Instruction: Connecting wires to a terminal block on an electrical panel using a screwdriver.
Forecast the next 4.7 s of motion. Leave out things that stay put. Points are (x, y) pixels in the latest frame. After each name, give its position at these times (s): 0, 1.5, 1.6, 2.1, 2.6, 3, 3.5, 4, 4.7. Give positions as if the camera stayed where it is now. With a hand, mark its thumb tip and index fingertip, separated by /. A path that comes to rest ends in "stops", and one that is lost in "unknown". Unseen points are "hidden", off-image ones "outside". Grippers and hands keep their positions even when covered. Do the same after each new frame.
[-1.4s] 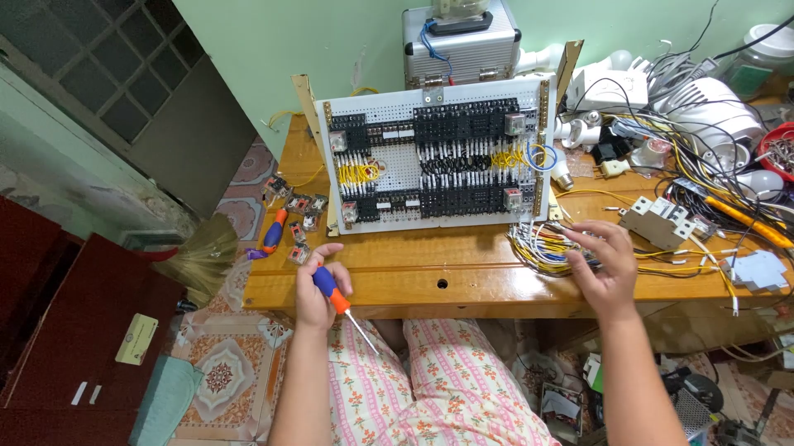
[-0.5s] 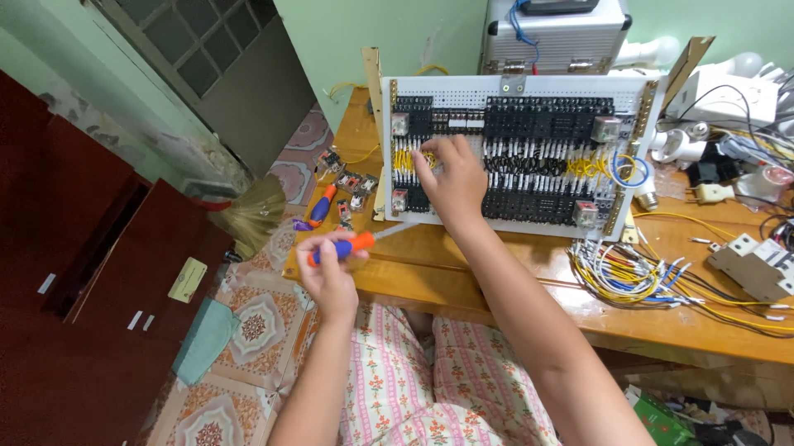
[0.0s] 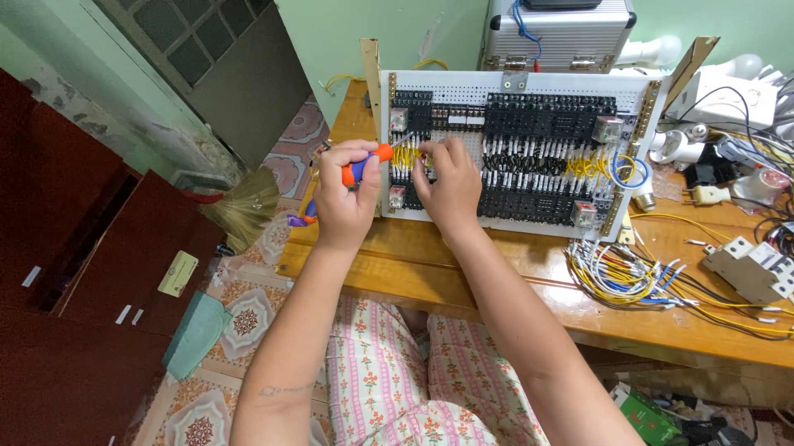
orange and blue screwdriver: (381, 154) hidden hidden hidden (415, 137) (409, 134) (396, 163) (392, 211) (393, 204)
short yellow wire with white ends: (422, 154) hidden hidden hidden hidden (429, 151) (436, 141) (450, 131) (440, 150)
left hand: (374, 156)/(364, 155) (415, 143)/(407, 128) (416, 141)/(409, 127) (412, 126)/(383, 113) (424, 140)/(413, 86) (420, 136)/(406, 84) (395, 170)/(386, 141) (388, 213)/(379, 196) (393, 209)/(384, 198)
right hand: (422, 159)/(424, 152) (424, 166)/(424, 151) (424, 163)/(423, 152) (423, 164)/(422, 150) (425, 164)/(426, 161) (426, 168)/(429, 172) (452, 148)/(444, 145) (444, 138)/(432, 140) (419, 173)/(418, 159)

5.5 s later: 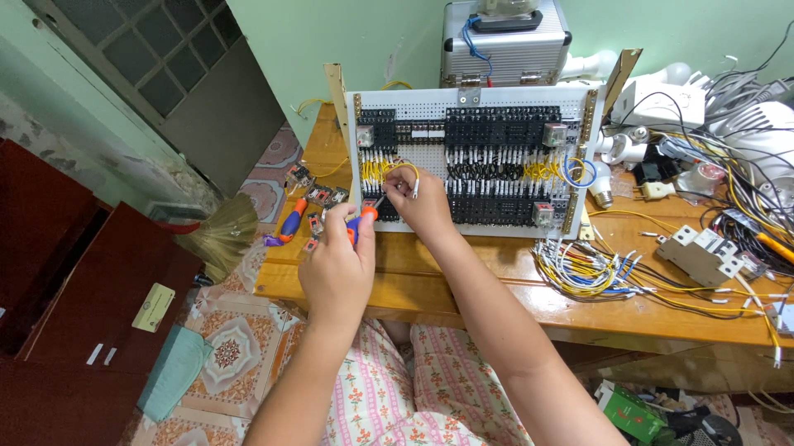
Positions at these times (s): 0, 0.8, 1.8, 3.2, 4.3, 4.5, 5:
orange and blue screwdriver: (368, 216) (369, 214) (370, 213) (413, 305) (401, 302) (399, 302) hidden
short yellow wire with white ends: (407, 165) (405, 170) (418, 161) (448, 293) (454, 294) (445, 290) (447, 289)
left hand: (368, 218)/(350, 209) (367, 229)/(333, 192) (374, 226)/(336, 188) (431, 296)/(424, 296) (423, 303)/(424, 297) (412, 288)/(414, 280) (420, 289)/(423, 283)
right hand: (389, 189)/(387, 180) (384, 186)/(385, 182) (387, 174)/(390, 172) (466, 304)/(463, 292) (490, 298)/(488, 291) (479, 309)/(478, 299) (482, 287)/(482, 287)

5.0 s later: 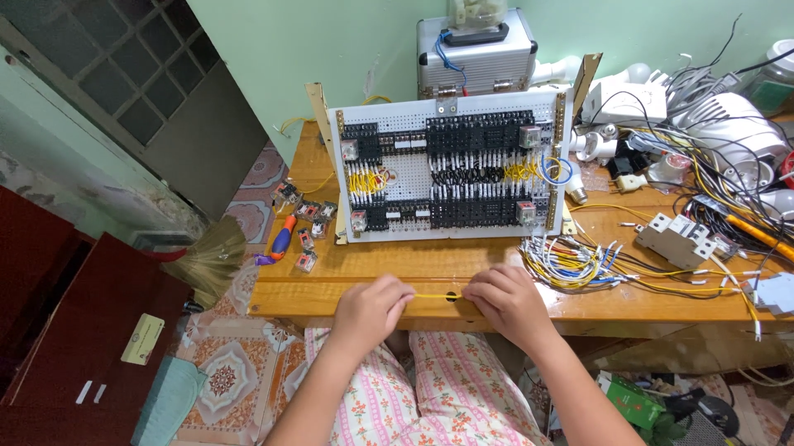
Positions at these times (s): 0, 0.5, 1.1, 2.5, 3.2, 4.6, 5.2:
orange and blue screwdriver: hidden hidden (378, 292) (369, 313) (310, 207) (352, 169) (349, 167)
left hand: (408, 299)/(410, 293) (407, 292)/(412, 282) (402, 296)/(397, 261) (356, 280)/(351, 274) (302, 214)/(281, 215) (357, 174)/(345, 143) (351, 177)/(331, 130)
right hand: (468, 291)/(468, 290) (467, 285)/(465, 281) (470, 282)/(465, 268) (377, 191)/(376, 184) (362, 183)/(366, 181) (367, 180)/(368, 179) (368, 180)/(371, 181)

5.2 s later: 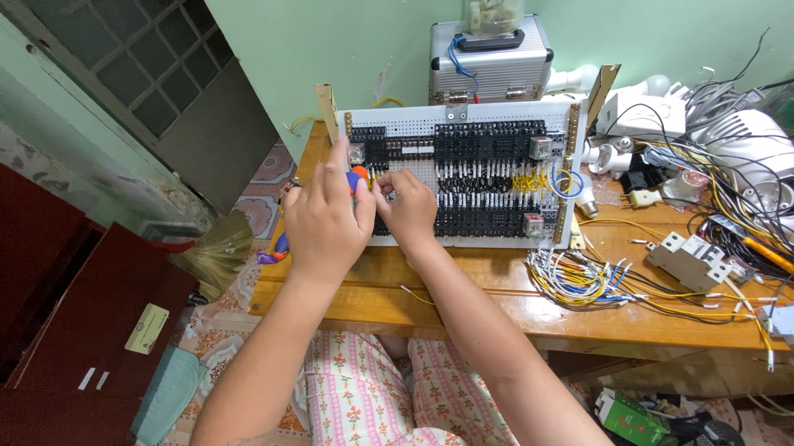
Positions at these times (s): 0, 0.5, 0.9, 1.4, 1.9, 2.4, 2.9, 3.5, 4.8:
orange and blue screwdriver: (359, 175) (361, 179) (334, 194) (342, 233) (348, 236) (358, 236) (358, 236) (332, 283) (390, 367)
short yellow wire with white ends: (376, 181) (379, 181) (382, 181) (382, 184) (382, 187) (380, 194) (383, 189) (420, 231) (436, 347)
left hand: (360, 184)/(342, 137) (369, 177)/(348, 138) (335, 207)/(323, 194) (339, 244)/(331, 239) (354, 247)/(345, 241) (362, 248)/(361, 238) (357, 252)/(332, 219) (341, 305)/(331, 290) (410, 370)/(408, 377)
right hand: (378, 186)/(380, 187) (377, 191)/(381, 194) (382, 188)/(385, 190) (379, 181)/(383, 161) (374, 196)/(382, 185) (372, 204)/(374, 198) (373, 195)/(372, 190) (405, 236)/(400, 235) (470, 332)/(457, 320)

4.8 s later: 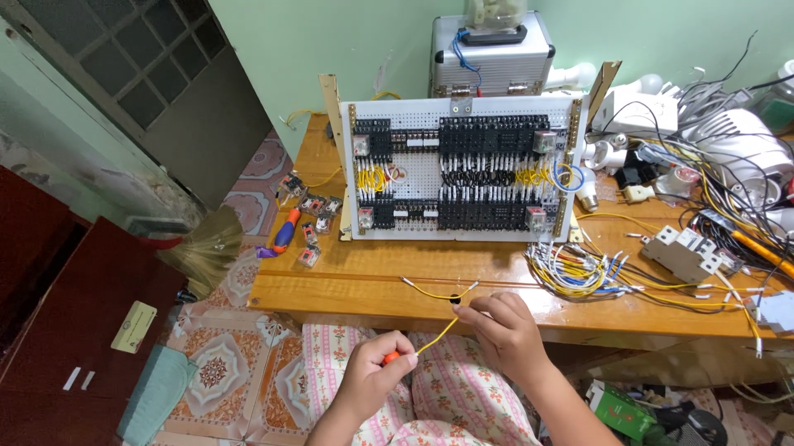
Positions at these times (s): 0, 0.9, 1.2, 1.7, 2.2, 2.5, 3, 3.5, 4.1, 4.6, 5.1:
orange and blue screwdriver: (391, 358) (379, 368) (364, 331) (344, 277) (362, 280) (366, 279) (362, 284) (358, 290) (354, 286) (355, 192) (349, 175)
short yellow wire with white ends: (437, 338) (432, 340) (422, 305) (428, 297) (439, 282) (450, 288) (441, 293) (444, 286) (437, 284) (429, 283) (429, 283)
left hand: (411, 361)/(409, 368) (407, 365)/(412, 356) (395, 310)/(397, 312) (401, 294)/(406, 286) (422, 284)/(424, 280) (426, 289)/(429, 282) (430, 293)/(422, 290) (426, 287)/(419, 286) (406, 286)/(424, 267) (362, 202)/(344, 201) (353, 185)/(351, 185)
right hand: (470, 323)/(458, 311) (462, 389)/(463, 357) (481, 445)/(482, 438) outside/(465, 423) outside (486, 371)/(467, 358) (453, 293)/(455, 293) (458, 285)/(463, 285) (455, 287)/(451, 277) (389, 183)/(384, 179) (370, 177)/(377, 176)

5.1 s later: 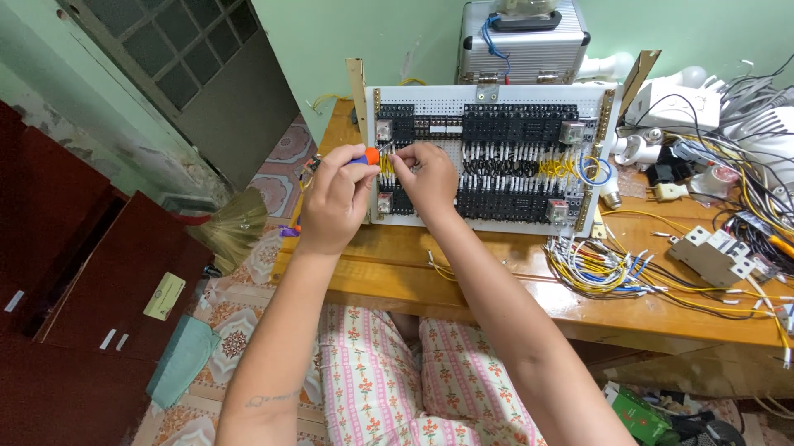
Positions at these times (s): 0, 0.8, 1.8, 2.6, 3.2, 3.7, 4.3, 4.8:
orange and blue screwdriver: (371, 156) hidden (356, 186) (375, 201) stops
short yellow wire with white ends: (392, 155) (397, 152) hidden (398, 170) (393, 176) (395, 182) (394, 184) (402, 183)
left hand: (375, 166)/(373, 166) (402, 150)/(383, 125) (353, 189)/(335, 178) (380, 214)/(374, 201) (373, 209)/(358, 210) (372, 211)/(345, 181) (375, 214)/(335, 176) (374, 214)/(330, 172)
right hand: (393, 160)/(399, 160) (395, 159)/(401, 157) (443, 143)/(440, 142) (392, 182)/(389, 162) (391, 179)/(387, 169) (388, 177)/(387, 171) (390, 177)/(386, 166) (397, 177)/(391, 152)

